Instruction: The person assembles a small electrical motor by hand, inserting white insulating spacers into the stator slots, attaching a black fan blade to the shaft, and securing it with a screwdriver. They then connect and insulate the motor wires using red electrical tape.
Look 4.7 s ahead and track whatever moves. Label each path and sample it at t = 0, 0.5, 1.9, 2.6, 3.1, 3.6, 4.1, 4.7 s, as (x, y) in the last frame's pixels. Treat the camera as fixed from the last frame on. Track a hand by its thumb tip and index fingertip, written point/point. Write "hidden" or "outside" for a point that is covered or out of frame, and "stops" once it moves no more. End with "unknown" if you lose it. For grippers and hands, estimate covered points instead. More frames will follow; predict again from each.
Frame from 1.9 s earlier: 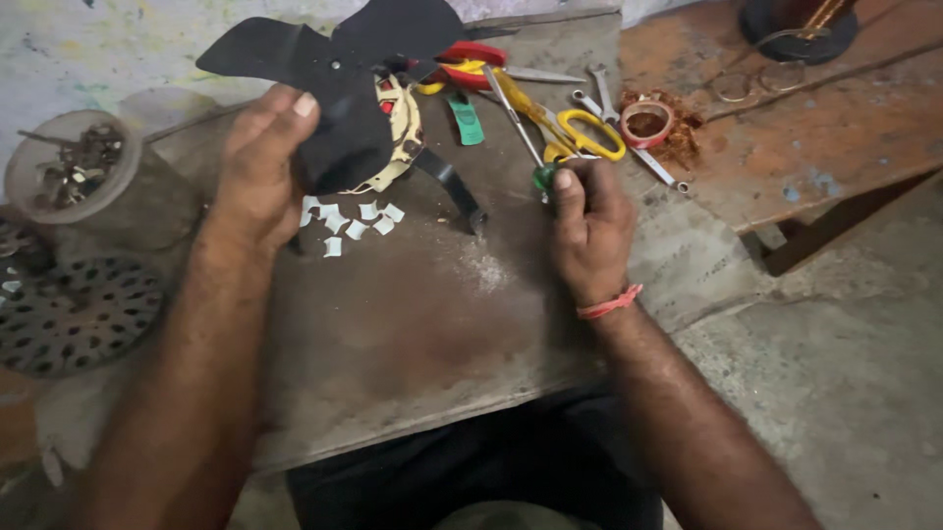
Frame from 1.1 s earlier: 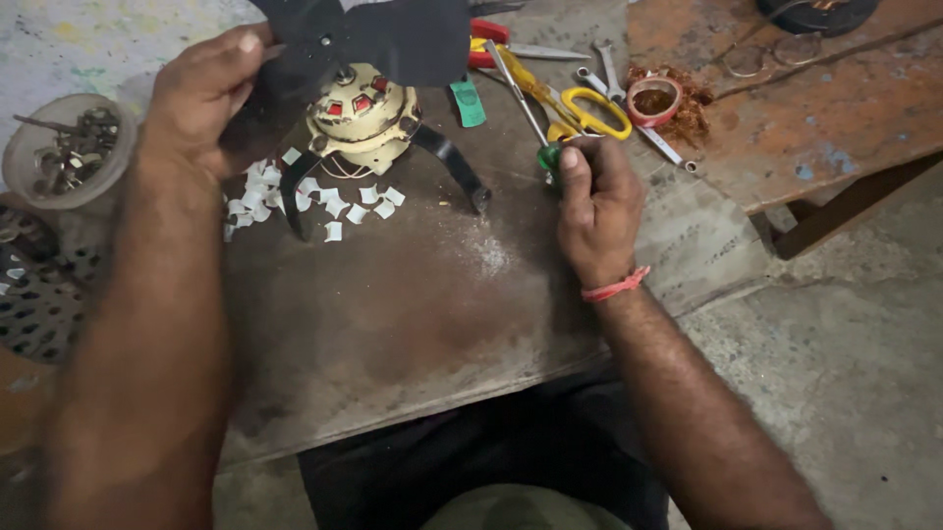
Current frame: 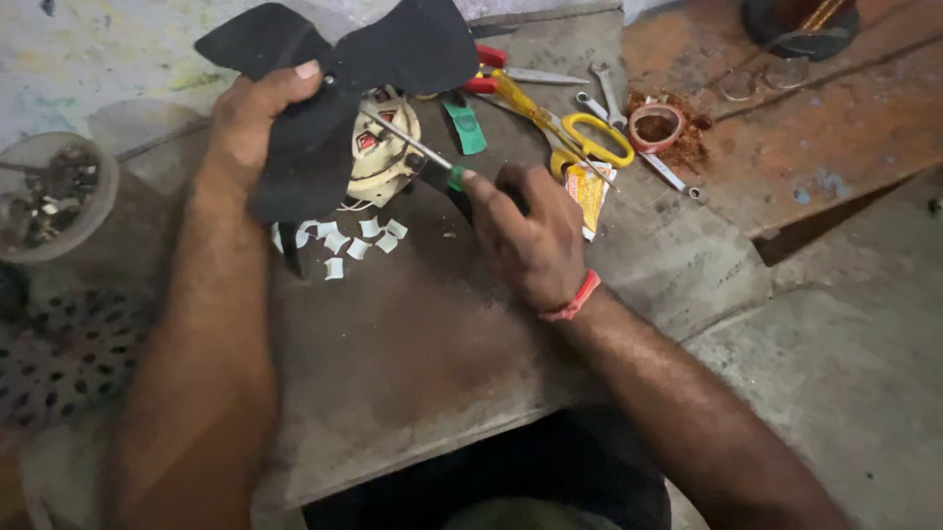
green-handled screwdriver: (455, 175) (456, 173) (457, 171) (453, 161) (440, 180) (435, 178) (446, 174) (447, 180)
left hand: (302, 72)/(322, 69) (304, 64)/(323, 72) (303, 67)/(323, 68) (308, 65)/(324, 60) (306, 65)/(317, 63) (310, 67)/(327, 63) (312, 66)/(331, 65) (296, 48)/(319, 71)
right hand: (479, 198)/(467, 177) (482, 199)/(470, 177) (485, 201)/(463, 175) (470, 200)/(460, 157) (456, 227)/(451, 175) (455, 221)/(458, 178) (462, 206)/(470, 170) (463, 211)/(471, 178)

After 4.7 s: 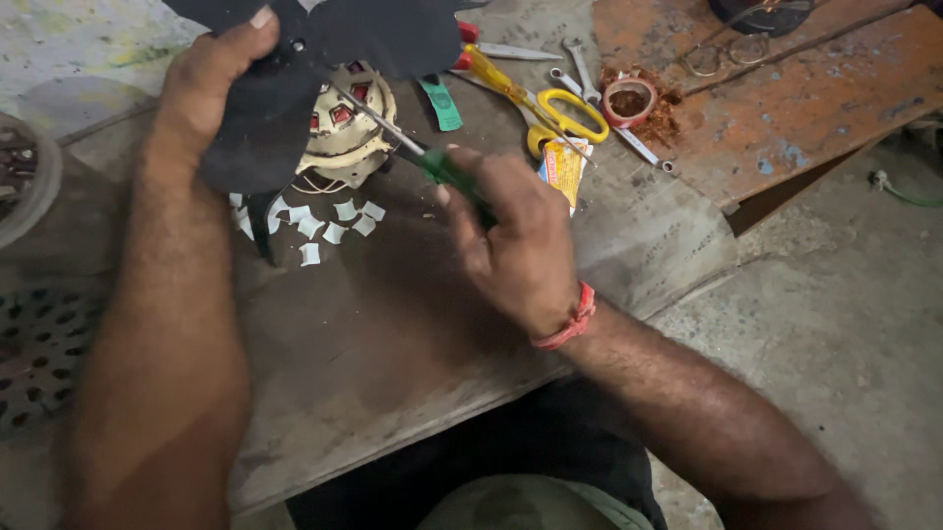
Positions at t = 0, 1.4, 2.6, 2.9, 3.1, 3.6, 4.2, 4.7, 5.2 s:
black fan blade: (299, 52) (304, 52) (305, 44) (304, 42) (306, 41) (312, 39) (321, 41) (310, 39) (302, 44)
cream motor with black legs: (345, 127) (345, 127) (345, 127) (345, 127) (345, 127) (345, 127) (345, 127) (329, 130) (292, 131)
green-handled screwdriver: (429, 158) (427, 155) (436, 111) (435, 110) (438, 108) (478, 129) (584, 98) hidden hidden
left hand: (259, 22)/(285, 48) (268, 29)/(294, 40) (275, 25)/(292, 26) (274, 28)/(294, 19) (277, 26)/(297, 28) (245, 9)/(293, 31) (202, 58)/(234, 67) (271, 147)/(281, 127) (276, 146)/(288, 121)
right hand: (445, 190)/(453, 155) (441, 187)/(449, 153) (435, 135)/(490, 115) (435, 131)/(493, 115) (437, 132)/(494, 116) (481, 152)/(515, 141) (594, 112)/(606, 88) (324, 29)/outside outside

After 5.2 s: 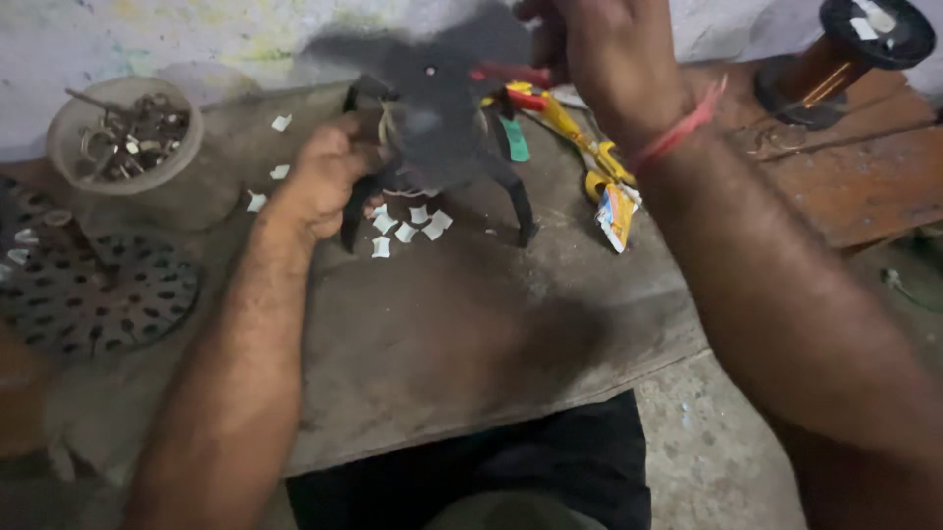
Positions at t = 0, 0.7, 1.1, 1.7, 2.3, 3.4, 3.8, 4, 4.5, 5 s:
black fan blade: (429, 74) (431, 74) (378, 17) (348, 68) (351, 66) (492, 187) (491, 190) (490, 189) (476, 180) (476, 180)
cream motor with black legs: (430, 140) (446, 142) (441, 90) (446, 98) (439, 93) (442, 114) (437, 120) (438, 124) (433, 125) (446, 112)
twisted red and black wire: hidden hidden hidden (548, 167) (592, 63) (499, 20) (494, 33) (495, 36) (569, 76) (580, 4)
left hand: (388, 151)/(399, 133) (403, 171)/(403, 152) (398, 155)/(394, 122) (437, 178)/(446, 158) (428, 166)/(442, 159) (434, 163)/(476, 196) (436, 170)/(476, 211) (442, 175)/(474, 218) (411, 165)/(397, 202) (430, 47)/(411, 13)
right hand: outside/(554, 24) (498, 198)/(500, 196) (487, 185)/(517, 179) (556, 24)/(522, 86) (606, 98)/(578, 97) (574, 101)/(564, 119) (566, 102)/(559, 121) (564, 107)/(559, 125) (577, 95)/(592, 69) (597, 19)/outside

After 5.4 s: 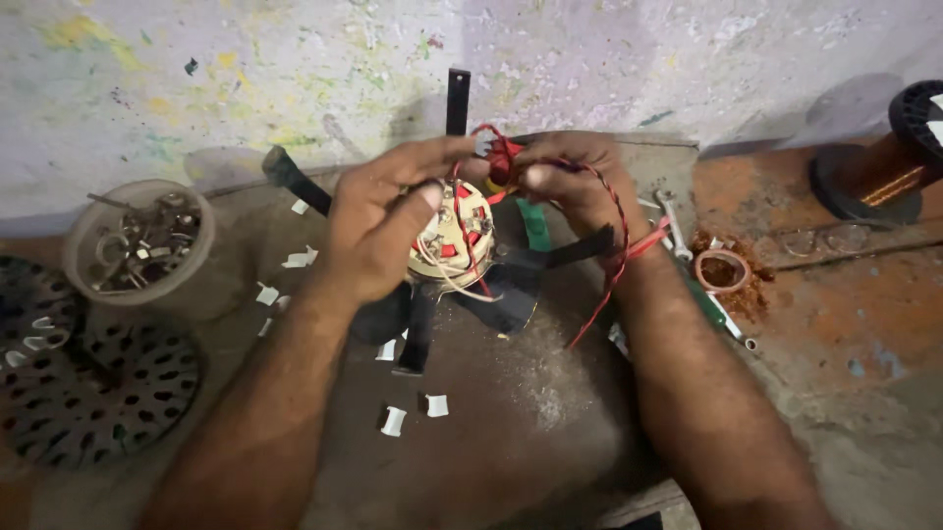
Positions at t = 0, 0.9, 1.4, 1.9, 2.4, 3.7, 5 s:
cream motor with black legs: (449, 233) (449, 233) (449, 233) (449, 233) (449, 233) (424, 236) (435, 233)
twisted red and black wire: (560, 162) (571, 145) (578, 166) (588, 166) (587, 178) (556, 206) (581, 277)
left hand: (439, 195)/(468, 145) (470, 225)/(483, 195) (472, 220)/(483, 194) (443, 192)/(462, 168) (561, 338)/(513, 235) (553, 300)/(528, 284) (538, 313)/(526, 270)
right hand: (531, 176)/(524, 166) (556, 158)/(547, 142) (554, 185)/(541, 182) (543, 210)/(531, 208) (568, 209)/(550, 192) (506, 246)/(487, 214) (576, 331)/(539, 257)

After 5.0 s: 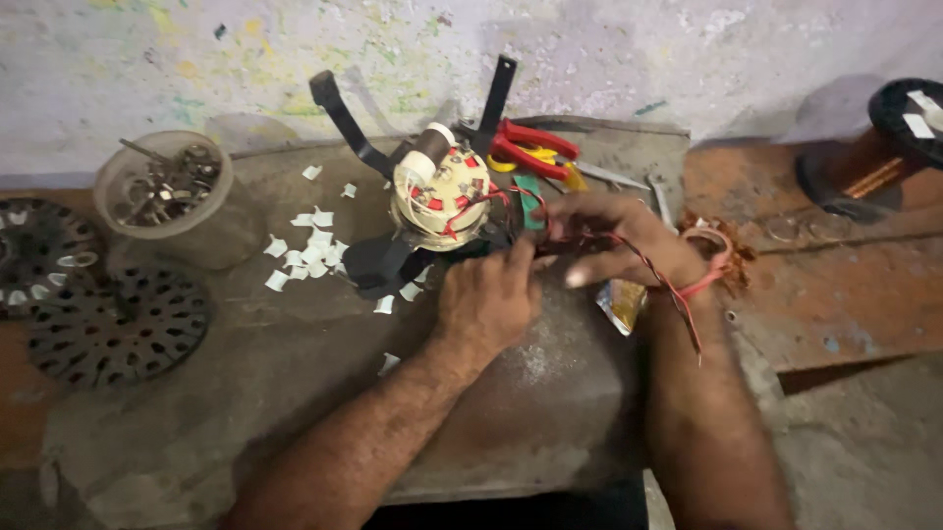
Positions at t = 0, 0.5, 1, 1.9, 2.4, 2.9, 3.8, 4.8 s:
red electrical tape roll: (706, 246) (706, 246) (706, 246) (706, 246) (706, 246) (703, 244) (698, 241) (566, 215)
twisted red and black wire: (575, 238) (582, 236) (578, 231) (581, 230) (587, 228) (595, 236) (592, 240) (584, 253)
left hand: (534, 274)/(525, 233) (546, 264)/(526, 221) (541, 263)/(530, 225) (534, 247)/(529, 243) (541, 264)/(531, 235) (542, 253)/(534, 235) (541, 257)/(540, 237) (529, 243)/(530, 237)
right hand: (569, 284)/(537, 218) (548, 267)/(544, 247) (548, 261)/(547, 242) (563, 255)/(551, 233) (560, 250)/(554, 237) (663, 198)/(666, 171) (711, 264)/(700, 247) (578, 202)/(558, 185)

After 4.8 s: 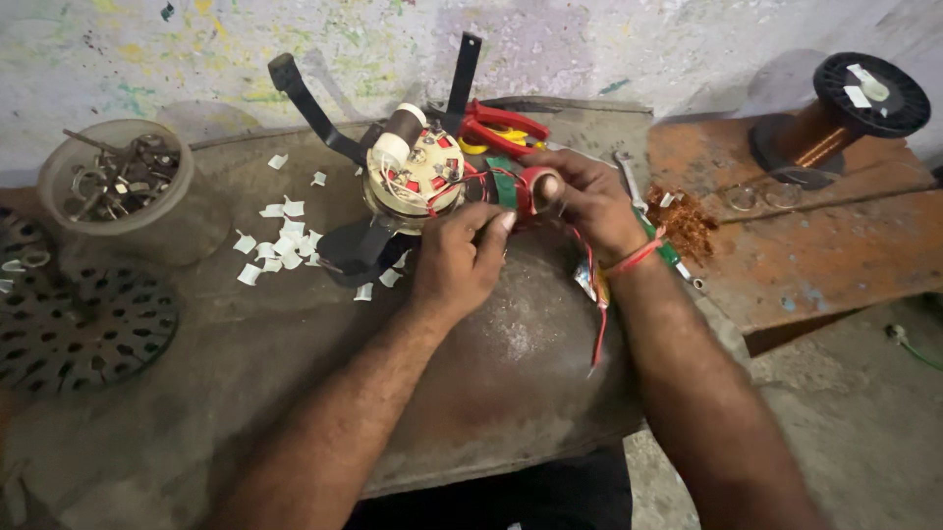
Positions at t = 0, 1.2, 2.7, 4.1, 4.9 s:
red electrical tape roll: (541, 190) (520, 195) (523, 197) (547, 189) (558, 280)
twisted red and black wire: (560, 225) (521, 261) (522, 274) (529, 261) (520, 268)
left hand: (506, 218)/(507, 212) (497, 210)/(491, 204) (496, 216)/(488, 212) (499, 254)/(492, 235) (499, 234)/(496, 224)
right hand: (552, 177)/(532, 162) (543, 224)/(527, 198) (547, 200)/(537, 169) (565, 185)/(562, 166) (552, 278)/(541, 266)

